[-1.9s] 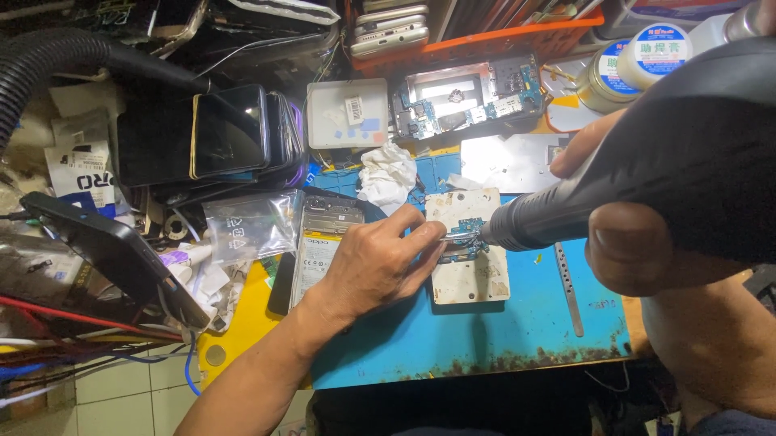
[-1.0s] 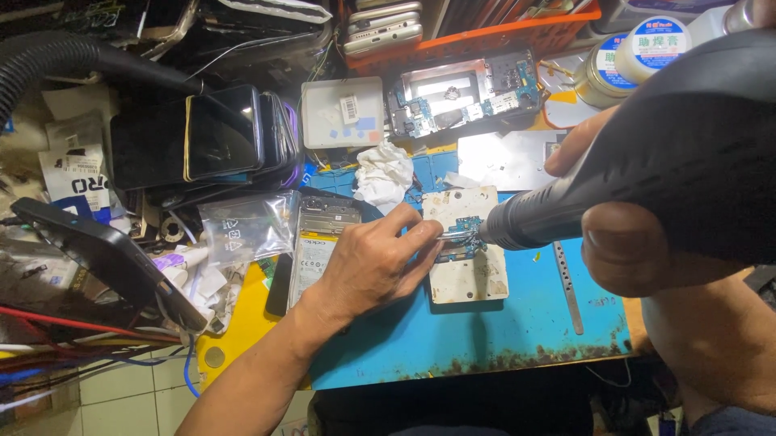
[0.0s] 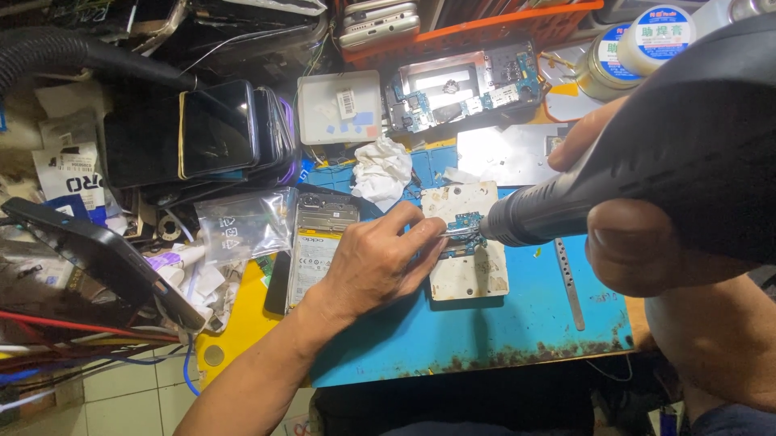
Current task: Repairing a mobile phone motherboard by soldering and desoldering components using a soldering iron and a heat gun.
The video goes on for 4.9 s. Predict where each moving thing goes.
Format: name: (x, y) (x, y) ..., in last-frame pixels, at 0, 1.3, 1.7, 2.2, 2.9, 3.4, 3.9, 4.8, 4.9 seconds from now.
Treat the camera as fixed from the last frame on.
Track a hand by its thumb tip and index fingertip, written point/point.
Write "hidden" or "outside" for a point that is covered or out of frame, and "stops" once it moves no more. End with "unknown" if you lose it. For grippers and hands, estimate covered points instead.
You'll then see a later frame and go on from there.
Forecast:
right hand: (591, 202)/(569, 153) (585, 207)/(585, 179) (586, 204)/(595, 173) (587, 201)/(580, 173) (589, 205)/(578, 160) (588, 204)/(578, 162) (600, 190)/(576, 149) (620, 224)/(564, 164) (602, 200)/(567, 157)

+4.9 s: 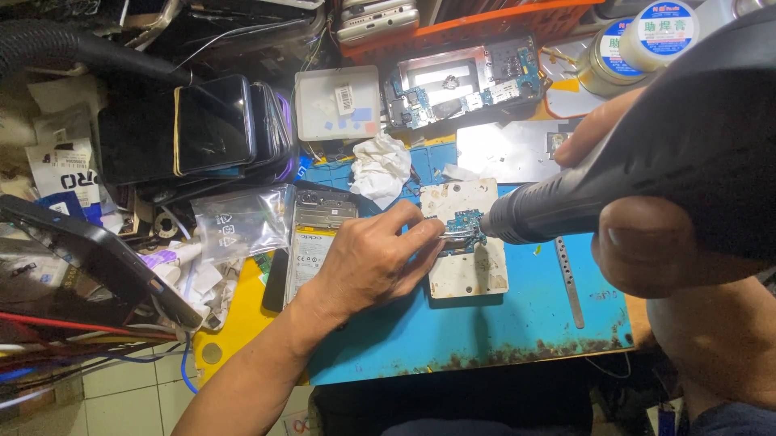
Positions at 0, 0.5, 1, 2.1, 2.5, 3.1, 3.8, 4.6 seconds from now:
black heat gun: (669, 153) (668, 154) (667, 154) (662, 149) (658, 149) (659, 152) (658, 155) (654, 157)
right hand: (605, 195)/(569, 152) (601, 197)/(579, 150) (601, 188)/(577, 145) (582, 196)/(603, 152) (589, 193)/(578, 151) (577, 200)/(594, 151) (578, 209)/(585, 152) (562, 206)/(573, 158)

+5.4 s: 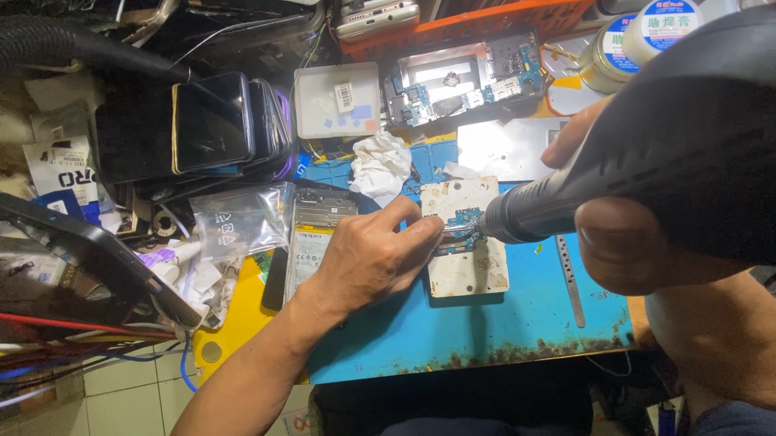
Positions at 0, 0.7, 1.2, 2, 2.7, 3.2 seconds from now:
black heat gun: (661, 151) (659, 152) (659, 153) (685, 138) outside outside
curved metal tweezers: (447, 230) (446, 230) (446, 230) (445, 228) (515, 156) (544, 140)
left hand: (436, 236)/(427, 232) (436, 236)/(427, 230) (437, 234)/(426, 231) (434, 234)/(429, 224) (501, 170)/(514, 154) (537, 136)/(530, 136)
right hand: (579, 202)/(584, 158) (577, 212)/(583, 152) (578, 208)/(579, 157) (648, 177)/(601, 136) outside outside

